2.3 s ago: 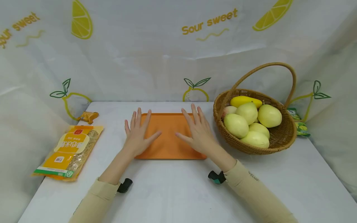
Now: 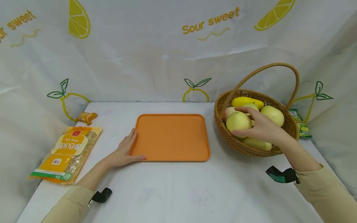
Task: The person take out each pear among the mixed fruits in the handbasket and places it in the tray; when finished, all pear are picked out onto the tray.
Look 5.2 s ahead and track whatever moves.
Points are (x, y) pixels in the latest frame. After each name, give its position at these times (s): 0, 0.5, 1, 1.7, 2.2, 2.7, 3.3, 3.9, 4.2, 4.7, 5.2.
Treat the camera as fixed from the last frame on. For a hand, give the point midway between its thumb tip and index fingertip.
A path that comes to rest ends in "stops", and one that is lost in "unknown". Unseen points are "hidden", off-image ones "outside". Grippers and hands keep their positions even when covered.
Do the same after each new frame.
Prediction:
pale yellow pear: (238, 124) (236, 123) (221, 125) (191, 128) (184, 128) (173, 127) (163, 125) (155, 121) (152, 119) (147, 119) (147, 119)
right hand: (239, 121) (239, 118) (222, 121) (193, 124) (185, 125) (174, 125) (164, 122) (158, 119) (156, 117) (151, 116) (151, 117)

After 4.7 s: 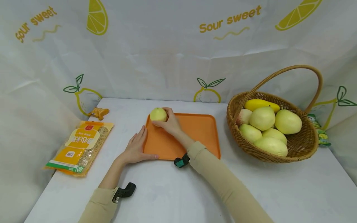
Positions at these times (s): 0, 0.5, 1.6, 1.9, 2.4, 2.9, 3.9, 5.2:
right hand: (162, 115) (161, 115) (167, 117) (171, 121) (182, 130) (192, 138) (218, 148) (274, 105)

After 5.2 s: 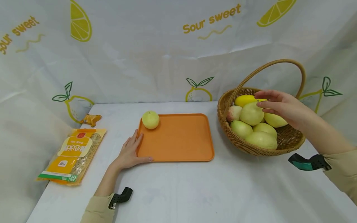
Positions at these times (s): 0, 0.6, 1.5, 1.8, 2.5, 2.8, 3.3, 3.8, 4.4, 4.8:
pale yellow pear: (252, 114) (252, 114) (251, 112) (252, 111) (250, 117) (248, 120) (238, 124) (224, 131) (206, 136) (197, 136)
right hand: (261, 100) (259, 105) (255, 109) (256, 108) (256, 112) (256, 114) (245, 120) (227, 127) (210, 133) (201, 133)

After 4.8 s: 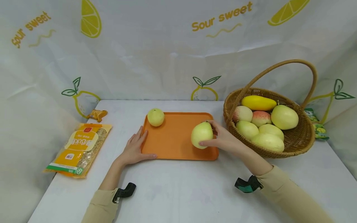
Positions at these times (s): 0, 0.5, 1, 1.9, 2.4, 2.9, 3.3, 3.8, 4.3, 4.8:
pale yellow pear: (202, 135) (196, 132) (189, 128) (183, 120) (181, 118) stops
right hand: (206, 132) (199, 129) (192, 126) (186, 118) (184, 116) (181, 116) (182, 116) (184, 116) (191, 118) (200, 123)

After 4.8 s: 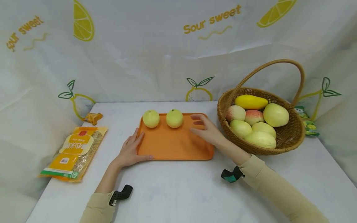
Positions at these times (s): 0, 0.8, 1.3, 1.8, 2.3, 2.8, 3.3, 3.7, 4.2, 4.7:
pale yellow pear: (261, 140) (261, 140) (261, 140) (261, 140) (261, 140) (258, 139) (258, 134) (255, 128) (248, 123) (240, 122)
right hand: (195, 123) (213, 133) (240, 125) (255, 133) (260, 140) (260, 139) (258, 132) (257, 123) (253, 117) (244, 116)

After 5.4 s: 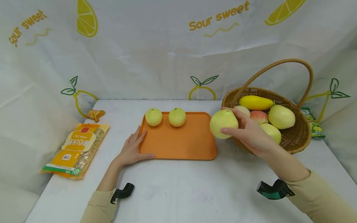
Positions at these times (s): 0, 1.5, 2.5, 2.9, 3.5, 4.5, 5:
pale yellow pear: (224, 124) (202, 125) (201, 118) stops
right hand: (226, 119) (207, 120) (206, 114) (206, 113) (207, 114) (207, 129) (224, 129)

